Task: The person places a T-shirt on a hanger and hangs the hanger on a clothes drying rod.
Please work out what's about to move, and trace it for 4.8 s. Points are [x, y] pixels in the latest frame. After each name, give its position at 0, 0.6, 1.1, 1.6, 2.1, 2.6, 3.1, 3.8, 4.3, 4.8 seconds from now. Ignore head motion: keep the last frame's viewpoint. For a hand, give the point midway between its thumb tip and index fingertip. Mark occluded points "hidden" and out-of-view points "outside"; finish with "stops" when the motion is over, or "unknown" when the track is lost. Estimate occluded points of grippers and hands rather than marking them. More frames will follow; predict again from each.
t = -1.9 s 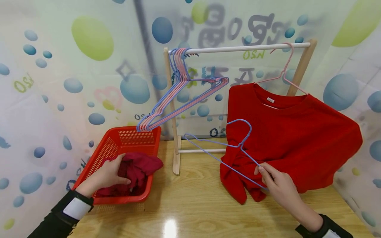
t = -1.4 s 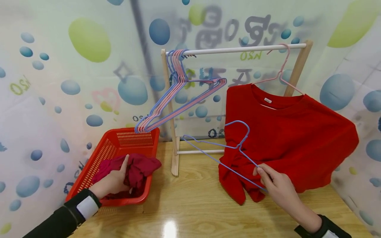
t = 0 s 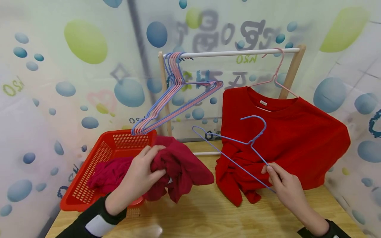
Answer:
maroon printed T-shirt: [176, 169] [202, 185] [204, 187] [201, 187] [195, 187] [192, 186] [201, 188] [199, 188] [196, 186] [194, 185]
left hand: [172, 159] [203, 171] [205, 172] [193, 182] [186, 168] [177, 159] [206, 171] [205, 164] [195, 154] [187, 146]

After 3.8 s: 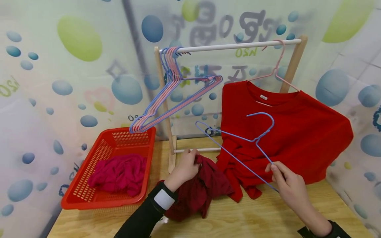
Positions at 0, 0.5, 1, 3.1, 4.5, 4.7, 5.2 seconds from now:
blue wire hanger: [254, 142] [253, 141] [253, 142] [257, 143] [259, 153] [262, 155] [264, 160]
maroon printed T-shirt: [199, 185] [196, 183] [194, 182] [192, 192] [188, 186] stops
left hand: [205, 161] [195, 151] [186, 144] [199, 160] [188, 146] [183, 144] [180, 140]
right hand: [273, 169] [272, 168] [273, 168] [276, 170] [280, 179] [283, 182] [286, 185]

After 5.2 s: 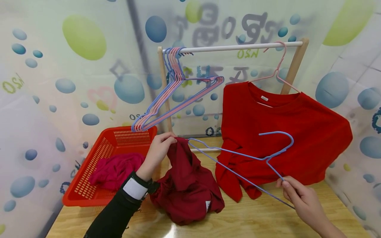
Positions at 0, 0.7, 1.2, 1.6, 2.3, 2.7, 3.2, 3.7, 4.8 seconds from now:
blue wire hanger: [264, 161] [264, 163] [263, 162] [260, 163] [251, 163] [249, 161] [250, 160] [245, 162] [230, 162]
left hand: [181, 140] [181, 138] [186, 141] [189, 148] [193, 159] [194, 160] [196, 157] [199, 162] [203, 163]
right hand: [286, 185] [287, 186] [285, 184] [283, 184] [276, 181] [274, 180] [271, 179] [269, 180] [256, 178]

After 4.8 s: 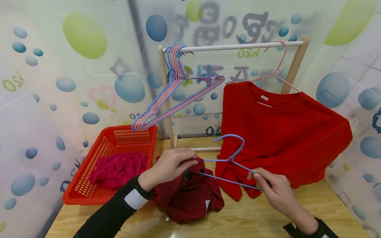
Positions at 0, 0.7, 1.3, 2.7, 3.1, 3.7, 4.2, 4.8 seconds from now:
blue wire hanger: [230, 161] [224, 158] [218, 159] [202, 141] [200, 137] [195, 133] [184, 128] [177, 129]
maroon printed T-shirt: [188, 189] [187, 188] [187, 188] [186, 183] [186, 181] [186, 180] [190, 176] [201, 175]
left hand: [203, 162] [205, 159] [207, 160] [199, 145] [198, 141] [194, 140] [185, 137] [180, 137]
right hand: [256, 178] [249, 175] [243, 174] [238, 177] [213, 178] [210, 170] [225, 160] [251, 136]

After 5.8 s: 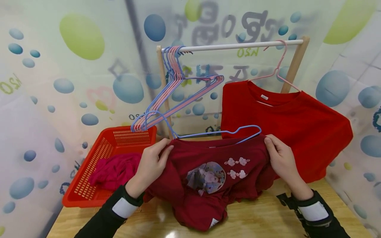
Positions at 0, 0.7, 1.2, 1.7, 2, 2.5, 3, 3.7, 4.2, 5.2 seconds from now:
blue wire hanger: [177, 138] [181, 142] [190, 150] [194, 151] [195, 152] [197, 153] [202, 154] [206, 155] [208, 155] [213, 157]
maroon printed T-shirt: [206, 179] [209, 181] [209, 184] [209, 186] [209, 187] [208, 188] [208, 188] [209, 188] [209, 188] [212, 189]
left hand: [178, 146] [182, 150] [190, 156] [194, 157] [195, 158] [196, 158] [201, 159] [204, 160] [207, 161] [212, 162]
right hand: [267, 141] [276, 143] [269, 145] [264, 152] [259, 154] [254, 157] [246, 159] [237, 159] [233, 159] [229, 160]

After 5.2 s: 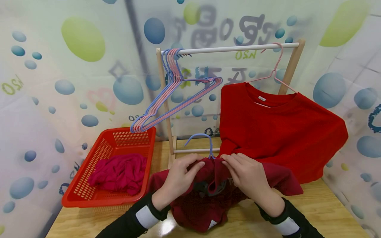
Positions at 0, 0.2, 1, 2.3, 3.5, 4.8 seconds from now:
blue wire hanger: [211, 157] [215, 157] [233, 154] [242, 154] [216, 153] [200, 148]
left hand: [211, 163] [213, 161] [177, 170] [177, 156] [185, 164] [174, 163]
right hand: [227, 160] [230, 160] [246, 158] [252, 159] [243, 160] [286, 160]

